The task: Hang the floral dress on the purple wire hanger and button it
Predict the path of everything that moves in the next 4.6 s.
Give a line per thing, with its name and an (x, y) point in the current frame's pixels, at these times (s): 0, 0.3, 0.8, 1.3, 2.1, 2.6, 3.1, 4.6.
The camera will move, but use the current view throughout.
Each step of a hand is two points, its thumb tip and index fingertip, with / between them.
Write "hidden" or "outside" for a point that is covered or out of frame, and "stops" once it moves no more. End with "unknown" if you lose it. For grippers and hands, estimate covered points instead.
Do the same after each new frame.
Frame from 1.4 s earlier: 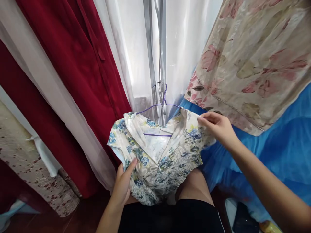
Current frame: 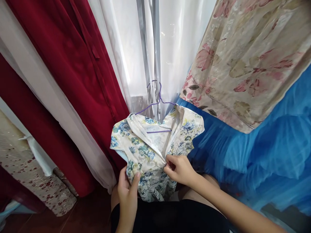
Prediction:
white and blue floral dress: (155, 161) (159, 148) (158, 143) (161, 143) (161, 140) (167, 142) (171, 137) (178, 186)
left hand: (139, 172)/(130, 163) (164, 172)/(160, 165) (169, 178)/(172, 184) (164, 117)/(166, 112) (123, 107)/(125, 111) (134, 136)/(135, 140) (145, 153)/(150, 159) (156, 182)/(155, 184)
right hand: (168, 166)/(170, 169) (171, 174)/(173, 177) (169, 115)/(170, 118) (173, 116)/(174, 120) (168, 134)/(169, 136) (178, 145)/(179, 147) (171, 168)/(166, 157) unknown

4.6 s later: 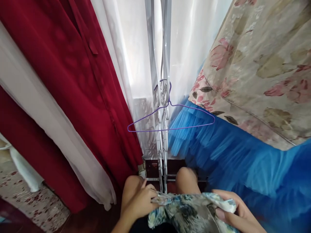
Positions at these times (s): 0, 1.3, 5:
white and blue floral dress: (190, 212) (174, 157) (157, 170)
left hand: (161, 205)/(160, 207) (143, 119)/(140, 118) (144, 193)/(154, 184)

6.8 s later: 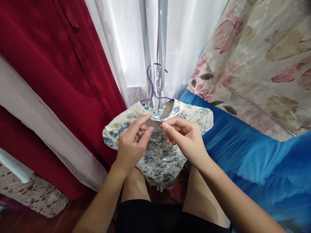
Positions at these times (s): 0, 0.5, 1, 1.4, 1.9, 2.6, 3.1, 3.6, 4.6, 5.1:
white and blue floral dress: (159, 144) (149, 137) (166, 150) (184, 178) (200, 204) (159, 157) (160, 143) (165, 146) (118, 199) (159, 151)
purple wire hanger: (155, 101) (155, 101) (155, 101) (155, 101) (155, 101) (155, 101) (155, 101) (155, 101) (94, 157) (181, 102)
left hand: (150, 131)/(153, 122) (95, 104)/(99, 111) (126, 152)/(127, 153) (184, 168)/(187, 172) (208, 211)/(201, 190) (132, 144)/(132, 152) (111, 112)/(113, 112) (122, 107)/(121, 117) (137, 126)/(134, 129) unknown
right hand: (163, 126)/(162, 131) (160, 142)/(164, 147) (181, 157)/(187, 164) (178, 187)/(177, 178) (212, 187)/(205, 193) (176, 111)/(175, 113) (179, 108)/(175, 112) (201, 112)/(194, 126) (168, 158)/(160, 132) (205, 133)/(211, 108)

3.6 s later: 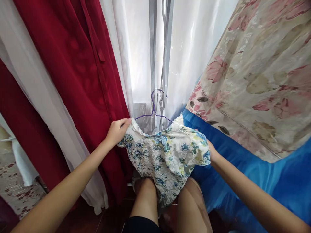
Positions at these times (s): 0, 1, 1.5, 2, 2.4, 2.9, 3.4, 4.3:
white and blue floral dress: (164, 159) (120, 202) (158, 163) (153, 168) (157, 165) (159, 167) (161, 157) (165, 156)
purple wire hanger: (154, 118) (105, 160) (180, 119) (160, 122) (167, 124) stops
left hand: (130, 120)/(127, 129) (142, 138)/(138, 140) unknown
right hand: (196, 130)/(191, 142) (166, 168)/(160, 144) (200, 149)/(205, 127) (192, 151)/(194, 128) (170, 187)/(168, 190) (175, 185)/(177, 199) (174, 185)/(176, 200) (183, 137)/(181, 144)

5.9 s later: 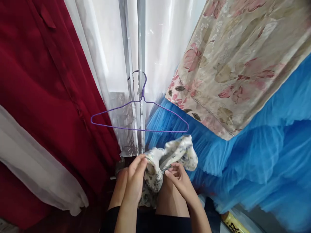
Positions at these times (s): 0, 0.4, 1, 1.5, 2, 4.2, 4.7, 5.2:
white and blue floral dress: (165, 162) (164, 182) (158, 186) (129, 149) (137, 153) hidden hidden (126, 163)
purple wire hanger: (141, 113) (141, 113) (141, 113) (141, 113) (141, 113) hidden hidden (120, 110)
left hand: (148, 158)/(150, 158) (154, 171)/(156, 175) unknown
right hand: (167, 171)/(169, 168) (152, 194)/(145, 193) (171, 167)/(171, 159) (148, 129)/(150, 133) (158, 142)/(152, 135) unknown

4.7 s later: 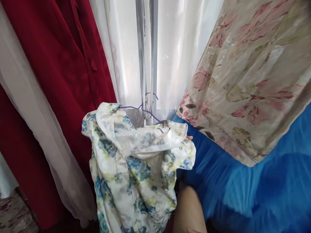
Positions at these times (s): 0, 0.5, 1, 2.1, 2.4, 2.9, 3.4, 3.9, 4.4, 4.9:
white and blue floral dress: hidden (135, 176) (132, 166) (139, 167) (136, 161) (137, 159) (146, 164) (148, 198) (169, 225) (162, 176)

